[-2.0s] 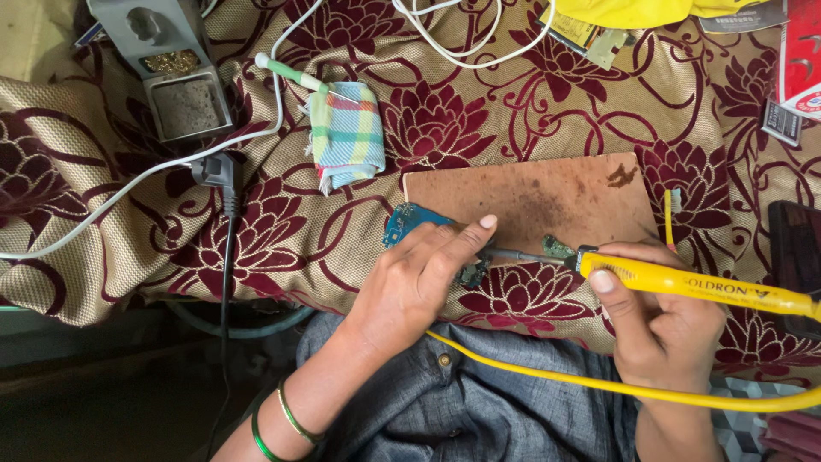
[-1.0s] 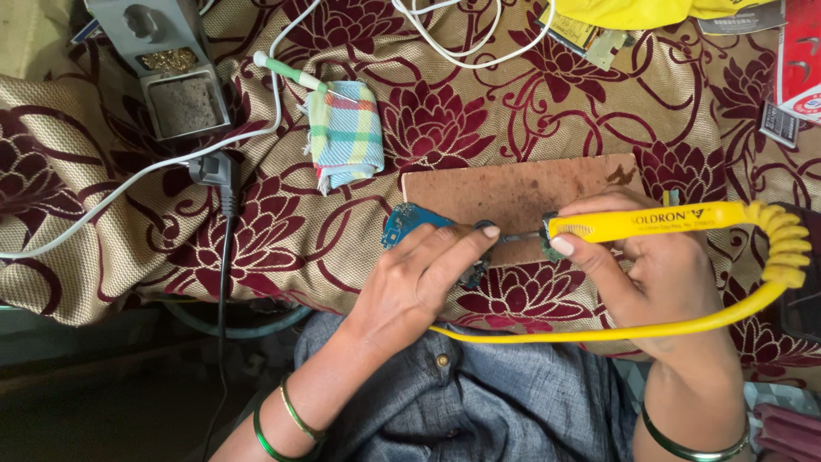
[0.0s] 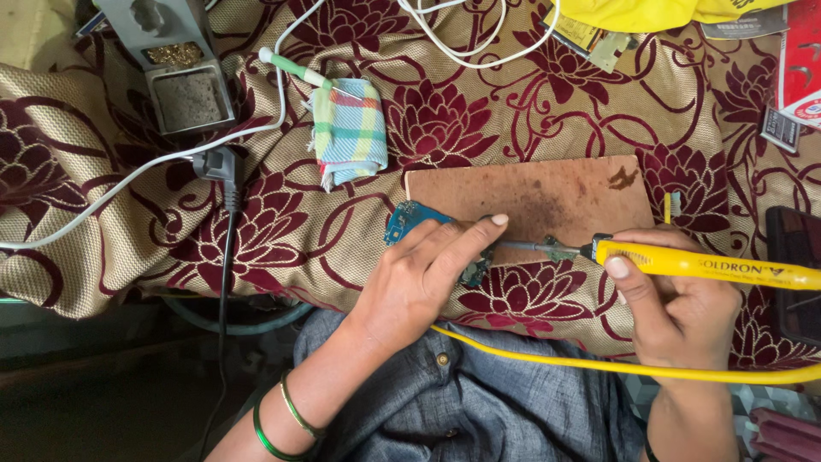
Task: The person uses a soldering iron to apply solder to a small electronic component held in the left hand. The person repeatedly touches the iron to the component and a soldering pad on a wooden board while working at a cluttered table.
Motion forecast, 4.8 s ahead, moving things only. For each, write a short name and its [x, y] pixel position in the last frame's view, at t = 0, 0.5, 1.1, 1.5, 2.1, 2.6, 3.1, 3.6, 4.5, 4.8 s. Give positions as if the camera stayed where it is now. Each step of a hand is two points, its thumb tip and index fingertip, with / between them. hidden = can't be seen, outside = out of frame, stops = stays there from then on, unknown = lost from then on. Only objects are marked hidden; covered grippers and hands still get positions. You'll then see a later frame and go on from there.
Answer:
yellow soldering iron: [673, 262] [671, 257] [668, 243] [664, 246] [661, 241] [672, 279] [658, 309] [645, 300] [655, 290] [646, 289]
right hand: [614, 258]/[620, 241] [609, 254]/[613, 240] [607, 243]/[611, 232] [603, 248]/[605, 233] [594, 253]/[597, 228] [618, 271]/[623, 254] [607, 294]/[621, 276] [589, 287]/[603, 264] [614, 282]/[624, 264] [602, 281]/[613, 265]

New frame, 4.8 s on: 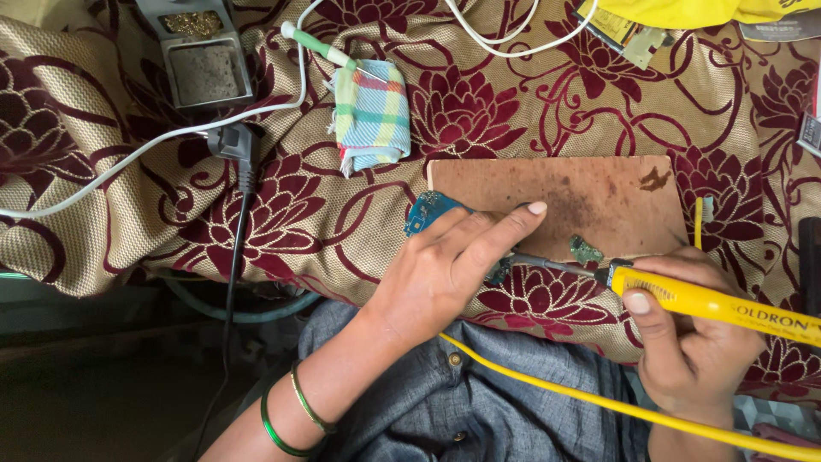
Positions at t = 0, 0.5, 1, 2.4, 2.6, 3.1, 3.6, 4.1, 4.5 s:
yellow soldering iron: [680, 296] [681, 264] [669, 221] [665, 336] [665, 333] [665, 326] [641, 374] [664, 299] [666, 333]
blue circuit board: [450, 225] [447, 225] [444, 221] [433, 227] stops
right hand: [632, 286]/[644, 269] [632, 270]/[635, 243] [621, 239]/[625, 223] [623, 315]/[636, 303] [627, 321]/[646, 302] [629, 320]/[644, 294] [605, 357]/[633, 338] [618, 302]/[621, 268] [625, 317]/[645, 301]

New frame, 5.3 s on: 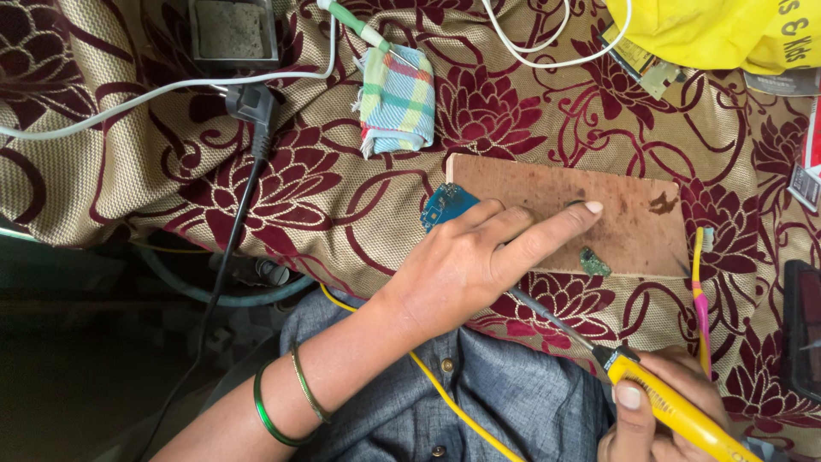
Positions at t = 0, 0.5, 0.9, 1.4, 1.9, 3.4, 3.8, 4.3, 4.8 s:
yellow soldering iron: [652, 393] [644, 389] [681, 370] [653, 386] [656, 358] [676, 338] [689, 304] [700, 279] [748, 360]
right hand: [634, 377]/[648, 364] [609, 369]/[639, 352] [656, 350]/[652, 348] [628, 374]/[645, 363] [610, 341]/[631, 317] [626, 324]/[643, 300] [635, 296]/[642, 290] [631, 279]/[643, 270] [728, 346]/[730, 344]

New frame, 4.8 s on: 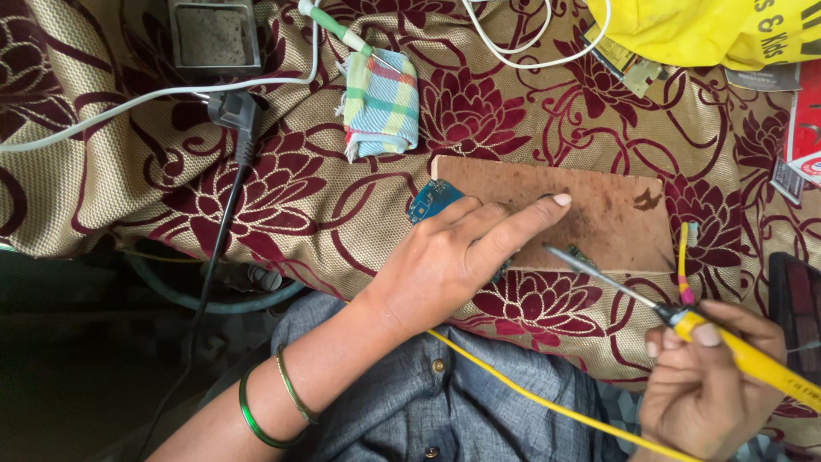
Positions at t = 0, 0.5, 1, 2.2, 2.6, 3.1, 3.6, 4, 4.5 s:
yellow soldering iron: [725, 346] [662, 383] [658, 377] [646, 375] [591, 382] [589, 391] [594, 383] [694, 344] [700, 283]
left hand: [493, 248]/[557, 193] [489, 247]/[558, 193] [493, 248]/[557, 193] [493, 250]/[555, 193] [493, 252]/[554, 193] [495, 252]/[552, 194] [495, 256]/[551, 193] [502, 251]/[558, 196] [533, 264]/[558, 190]
right hand: [705, 334]/[708, 332] [651, 372]/[656, 364] [641, 360]/[647, 355] [628, 359]/[642, 357] [563, 364]/[592, 347] [579, 381]/[614, 379] [575, 367]/[613, 361] [678, 311]/[687, 321] [673, 256]/[686, 267]

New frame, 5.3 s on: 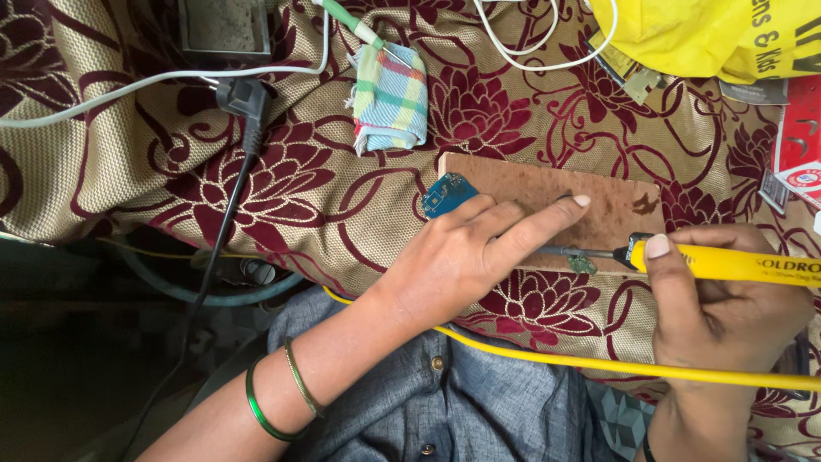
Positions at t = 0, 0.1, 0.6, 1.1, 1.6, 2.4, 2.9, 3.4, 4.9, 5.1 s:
yellow soldering iron: [700, 262] [701, 264] [705, 247] [719, 231] [700, 223] [682, 219] [686, 227] [698, 229] [694, 253] [725, 266]
blue circuit board: [464, 212] [464, 213] [481, 215] [499, 222] [503, 223] [504, 226] stops
left hand: [512, 247]/[575, 192] [517, 251]/[575, 194] [504, 251]/[572, 195] [520, 250]/[569, 201] [516, 247]/[561, 204] stops
right hand: [661, 240]/[675, 246] [660, 240]/[674, 244] [644, 228]/[658, 240] [649, 218]/[660, 239] [625, 214]/[646, 242] [614, 227]/[642, 248] [623, 240]/[637, 241] [628, 230]/[645, 240] [621, 255]/[642, 264] [653, 254]/[665, 262]

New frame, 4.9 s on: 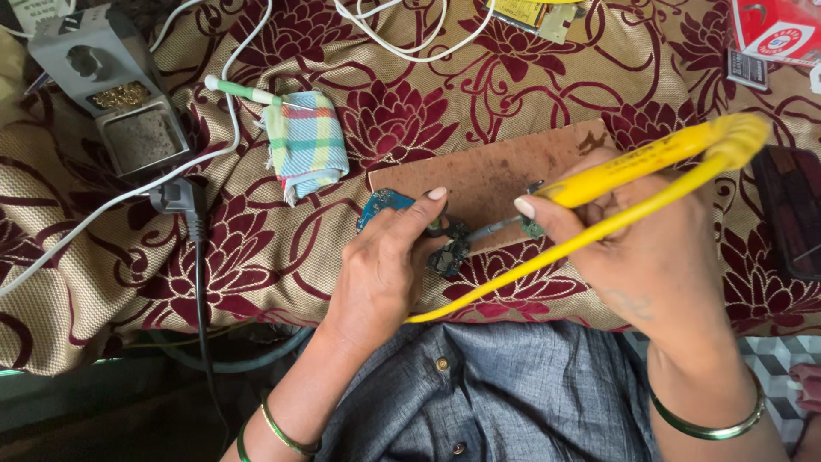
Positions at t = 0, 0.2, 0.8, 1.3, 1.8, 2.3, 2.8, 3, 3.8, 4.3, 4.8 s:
yellow soldering iron: [607, 177] [633, 182] [632, 180] [630, 184] [636, 191] [628, 188] [625, 188] [622, 189] [747, 129] [729, 141] [661, 219]
right hand: [537, 207]/[563, 208] [559, 197]/[575, 199] [563, 194]/[576, 200] [565, 193]/[577, 197] [574, 195]/[583, 197] [569, 188]/[583, 193] [567, 191]/[579, 196] [561, 192]/[572, 195] [722, 118]/[728, 128] [695, 145]/[702, 149] [618, 212]/[626, 215]

